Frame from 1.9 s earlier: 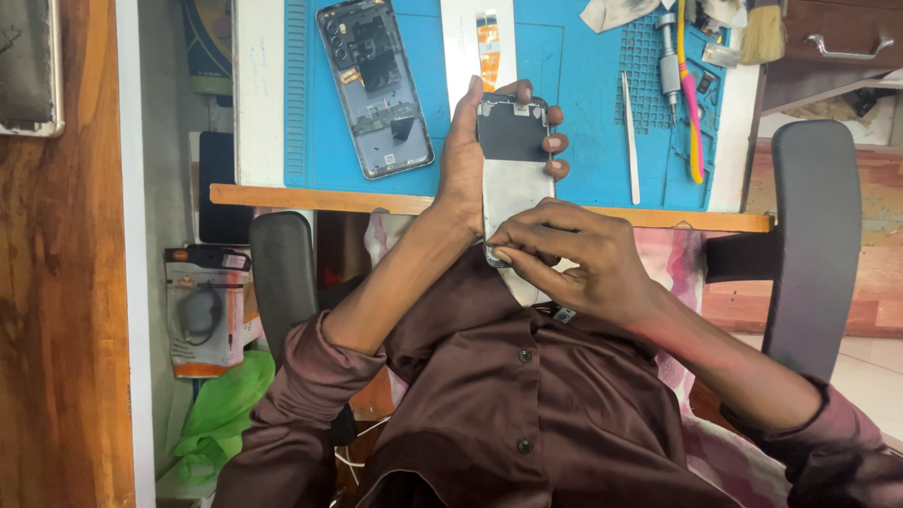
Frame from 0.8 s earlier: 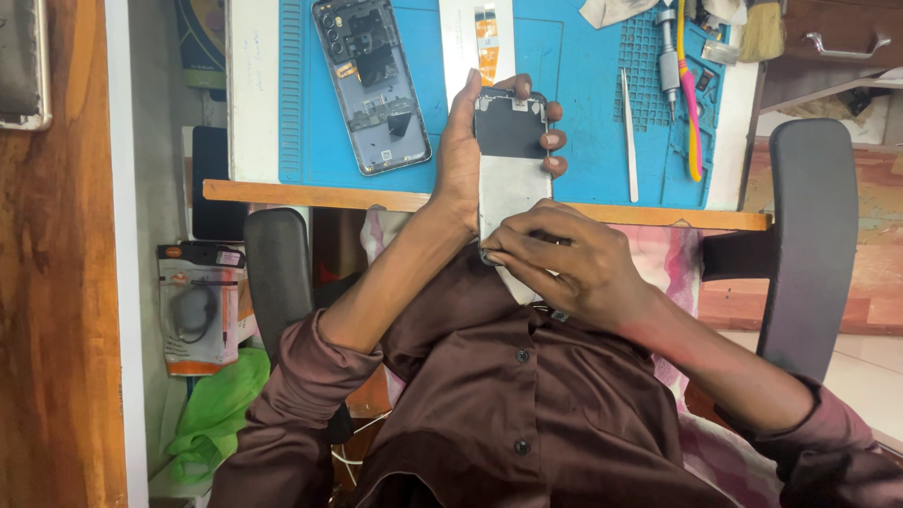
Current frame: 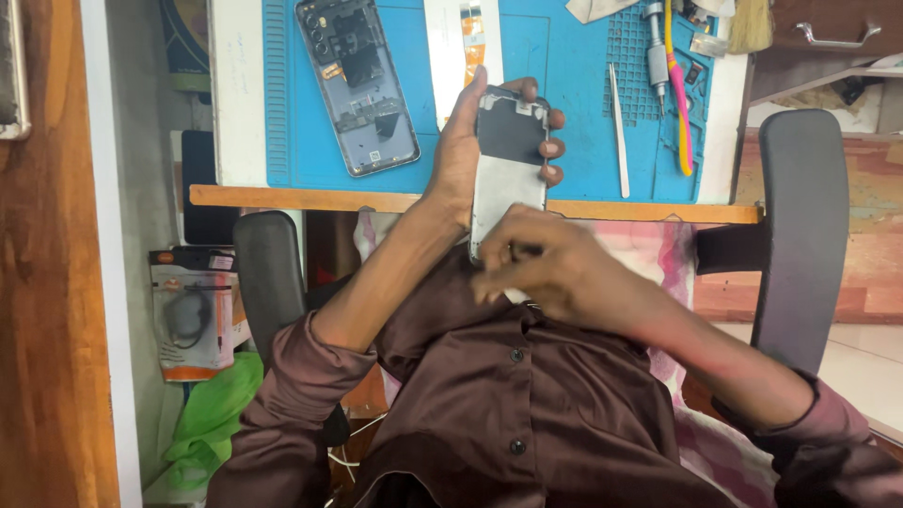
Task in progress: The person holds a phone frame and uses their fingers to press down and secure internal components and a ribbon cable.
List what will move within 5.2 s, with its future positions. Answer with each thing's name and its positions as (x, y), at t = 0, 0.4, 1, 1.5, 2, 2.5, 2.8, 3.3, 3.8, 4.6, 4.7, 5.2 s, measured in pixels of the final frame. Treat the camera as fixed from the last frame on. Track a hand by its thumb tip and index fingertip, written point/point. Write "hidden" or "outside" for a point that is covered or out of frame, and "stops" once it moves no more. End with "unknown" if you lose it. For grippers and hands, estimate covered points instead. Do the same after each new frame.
silver and black phone frame: (508, 176) (512, 193) (506, 223) (563, 125) (555, 125) (596, 155) (589, 158) (588, 159) (586, 153) stops
left hand: (477, 66)/(527, 101) (495, 78)/(577, 106) (515, 88)/(597, 107) (569, 184)/(556, 89) (591, 179)/(514, 65) (604, 210)/(560, 108) (600, 204)/(553, 103) (592, 205)/(541, 115) (592, 197)/(538, 114) (587, 196)/(544, 101) (588, 197)/(543, 103) (588, 188)/(551, 105)
right hand: (508, 285)/(475, 288) (633, 121)/(616, 128) (566, 165)/(563, 172) (677, 81)/(649, 80) (736, 50)/(710, 26) (601, 128)/(609, 100) (588, 134)/(591, 116) (544, 130)/(559, 100) (539, 131)/(549, 105) (529, 119)/(542, 100) (528, 119)/(542, 98) (527, 134)/(537, 111)

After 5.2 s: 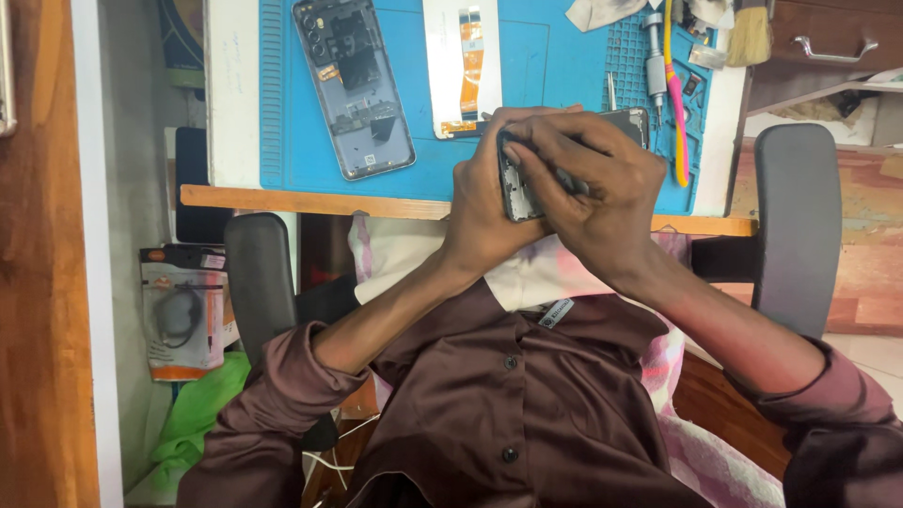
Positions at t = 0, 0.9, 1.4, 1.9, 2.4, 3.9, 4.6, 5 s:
silver and black phone frame: (574, 167) (577, 171) (576, 166) (557, 142) (561, 145) (569, 154) stops
left hand: (578, 205)/(543, 123) (580, 212)/(535, 131) (580, 203)/(547, 124) (571, 188)/(527, 97) (569, 187)/(530, 98) (564, 204)/(535, 115) stops
right hand: (519, 151)/(529, 130) (527, 148)/(532, 122) (538, 149)/(538, 124) (529, 132)/(528, 104) (514, 133)/(520, 109) (511, 136)/(523, 110) stops

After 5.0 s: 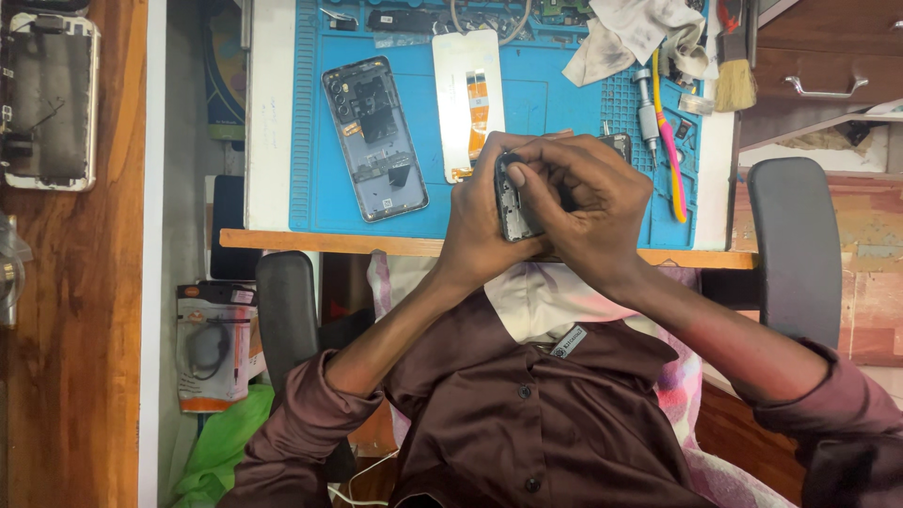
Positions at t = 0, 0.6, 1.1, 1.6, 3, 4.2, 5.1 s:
right hand: (519, 171)/(527, 149) (515, 169)/(520, 154) (518, 169)/(523, 158) (513, 178)/(518, 153) (565, 140)/(555, 127) (518, 171)/(522, 146) (513, 175)/(517, 151)

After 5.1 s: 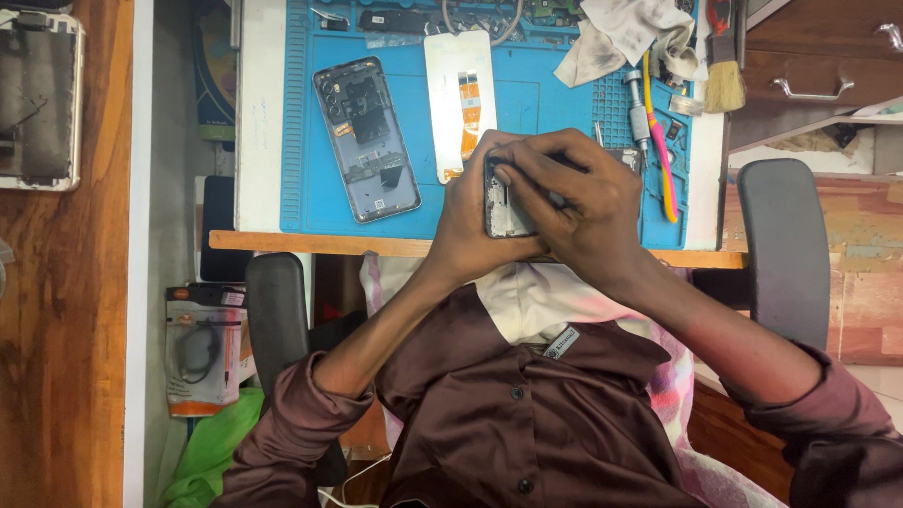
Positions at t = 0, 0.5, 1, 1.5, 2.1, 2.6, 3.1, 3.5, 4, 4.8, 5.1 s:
right hand: (507, 174)/(511, 150) (503, 187)/(502, 161) (505, 178)/(500, 152) (504, 172)/(505, 143) (506, 179)/(500, 154) (505, 190)/(496, 163) (506, 179)/(502, 155) (509, 194)/(497, 168) (507, 181)/(505, 155) (510, 207)/(500, 184) (505, 208)/(497, 188)

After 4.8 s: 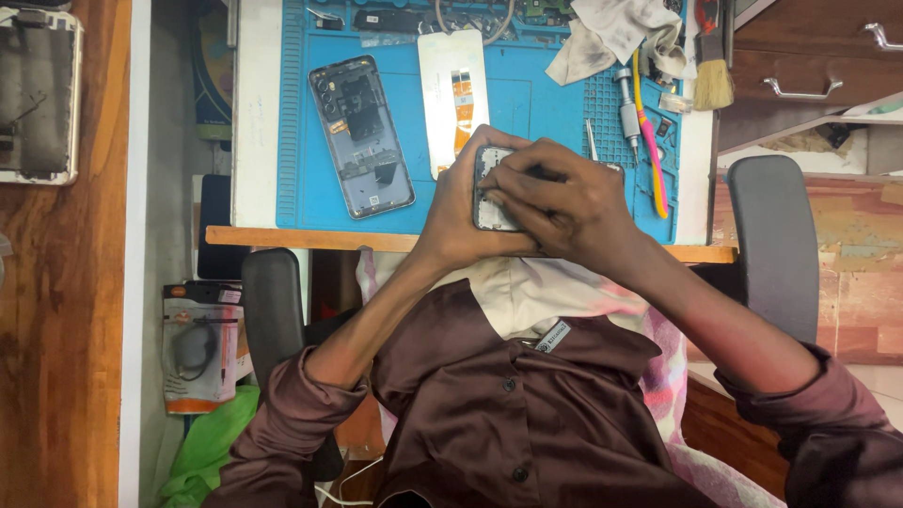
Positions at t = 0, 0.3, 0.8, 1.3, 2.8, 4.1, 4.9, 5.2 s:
right hand: (503, 202)/(492, 180) (498, 203)/(489, 183) (502, 198)/(492, 176) (496, 223)/(483, 204) (493, 213)/(482, 191) (492, 225)/(481, 207) (492, 207)/(480, 192) (494, 215)/(483, 206)

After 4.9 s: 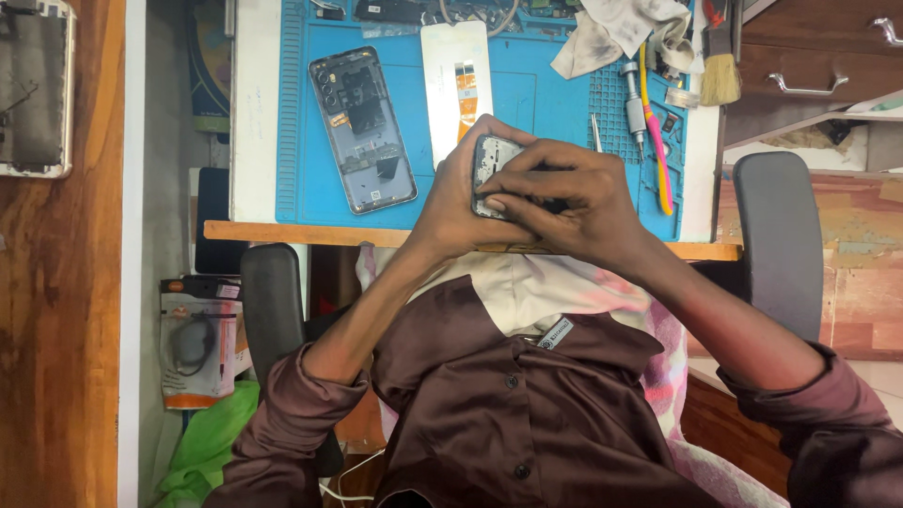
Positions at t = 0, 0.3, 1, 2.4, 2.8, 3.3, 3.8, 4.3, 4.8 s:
silver and black phone frame: (540, 188) (539, 188) (516, 193) (520, 207) stops
left hand: (537, 234)/(523, 149) (532, 233)/(525, 148) (486, 132)/(557, 138) (487, 140)/(565, 181) (490, 144)/(558, 200) (491, 142)/(561, 198) (496, 144)/(559, 226) (497, 143)/(559, 221) (487, 142)/(558, 203)
right hand: (498, 203)/(486, 187) (500, 211)/(489, 202) (546, 133)/(543, 103) (546, 126)/(547, 109) (539, 134)/(542, 120) (541, 124)/(545, 109) (541, 141)/(542, 125) (538, 135)/(540, 117) (536, 134)/(538, 116)

